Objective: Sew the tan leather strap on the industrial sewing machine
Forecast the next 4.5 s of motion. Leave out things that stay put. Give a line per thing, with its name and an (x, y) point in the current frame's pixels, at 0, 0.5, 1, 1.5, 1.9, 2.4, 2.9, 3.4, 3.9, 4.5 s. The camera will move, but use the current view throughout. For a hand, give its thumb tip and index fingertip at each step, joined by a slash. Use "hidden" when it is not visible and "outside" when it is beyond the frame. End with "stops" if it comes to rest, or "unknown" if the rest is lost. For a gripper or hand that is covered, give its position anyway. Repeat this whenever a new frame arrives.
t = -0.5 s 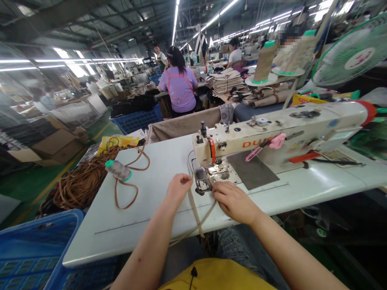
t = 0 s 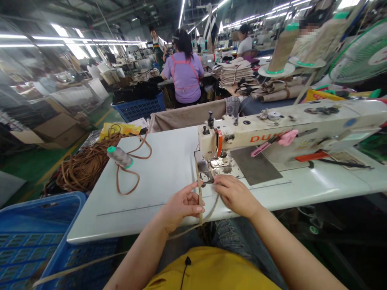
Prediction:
long tan leather strap: (200, 201) (204, 198) (209, 198) (202, 205) (203, 204) (203, 199) (205, 201) (201, 207) (203, 206) (204, 197)
pink thread snips: (262, 148) (262, 148) (262, 148) (263, 147) (263, 159) (216, 199) (213, 197) (254, 169) (264, 168) (264, 168)
left hand: (205, 208)/(202, 184) (210, 207)/(207, 188) (208, 201)/(206, 207) (201, 198)/(199, 207) (198, 198)/(199, 208) (200, 197)/(201, 206) (206, 201)/(206, 211) (184, 207)/(187, 215) (151, 191)/(151, 180) (215, 217)/(221, 204)
right hand: (220, 190)/(213, 192) (207, 197)/(208, 200) (210, 198)/(211, 202) (263, 147)/(265, 149) (264, 153)/(260, 159) (217, 200)/(218, 202) (215, 199)/(217, 204) (247, 177)/(247, 164) (214, 192)/(212, 193) (215, 189)/(210, 185)

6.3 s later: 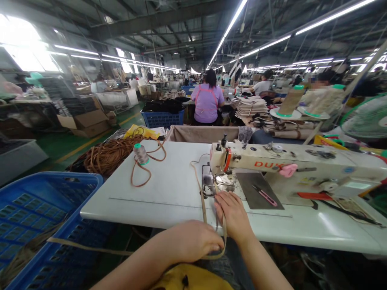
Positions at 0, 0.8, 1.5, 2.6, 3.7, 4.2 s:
long tan leather strap: (204, 208) (203, 201) (204, 212) (202, 210) (194, 206) (199, 212)
left hand: (216, 251)/(220, 257) (195, 165)/(193, 168) (204, 202)/(195, 206) (180, 238)/(181, 244) (173, 196)/(164, 180) (174, 245)/(189, 239)

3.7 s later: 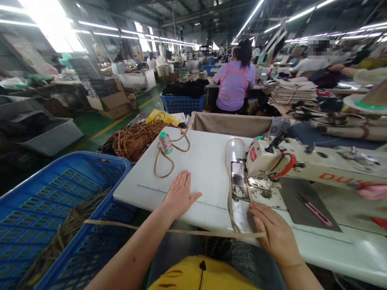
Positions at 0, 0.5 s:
left hand: (201, 192)/(190, 174) (204, 246)/(219, 243)

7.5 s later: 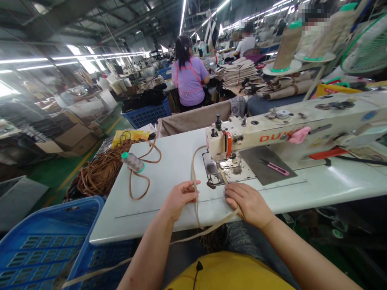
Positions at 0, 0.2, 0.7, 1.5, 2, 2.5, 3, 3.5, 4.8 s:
long tan leather strap: (197, 203) (197, 203) (201, 203) (204, 203) (204, 206) (204, 206) (206, 201) (205, 201) (209, 208)
left hand: (201, 194)/(200, 182) (201, 195)/(199, 181) (203, 196)/(204, 183) (207, 201)/(207, 184) (209, 201)/(202, 197) (208, 203)/(204, 187) (209, 204)/(202, 181) (209, 206)/(204, 186) unknown

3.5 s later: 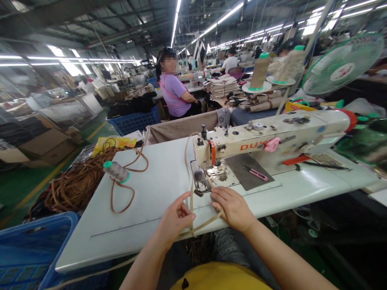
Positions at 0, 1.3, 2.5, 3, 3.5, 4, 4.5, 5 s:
long tan leather strap: (192, 209) (196, 217) (195, 212) (184, 210) (181, 214) (179, 213) (181, 214) (192, 215)

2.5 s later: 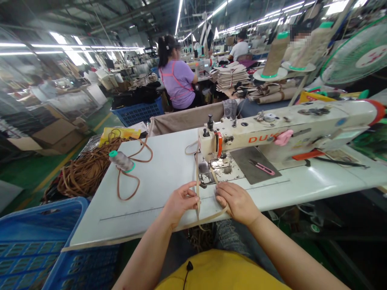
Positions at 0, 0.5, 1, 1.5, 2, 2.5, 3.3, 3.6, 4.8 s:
long tan leather strap: (198, 203) (187, 201) (185, 204) (183, 203) (185, 204) (196, 205) (202, 211) stops
left hand: (202, 197)/(199, 184) (192, 196)/(188, 186) (189, 198)/(187, 188) (188, 203)/(188, 187) (188, 213)/(189, 187) (195, 219)/(199, 218) (201, 250)/(203, 251) (207, 240)/(208, 228) (207, 241)/(206, 241)

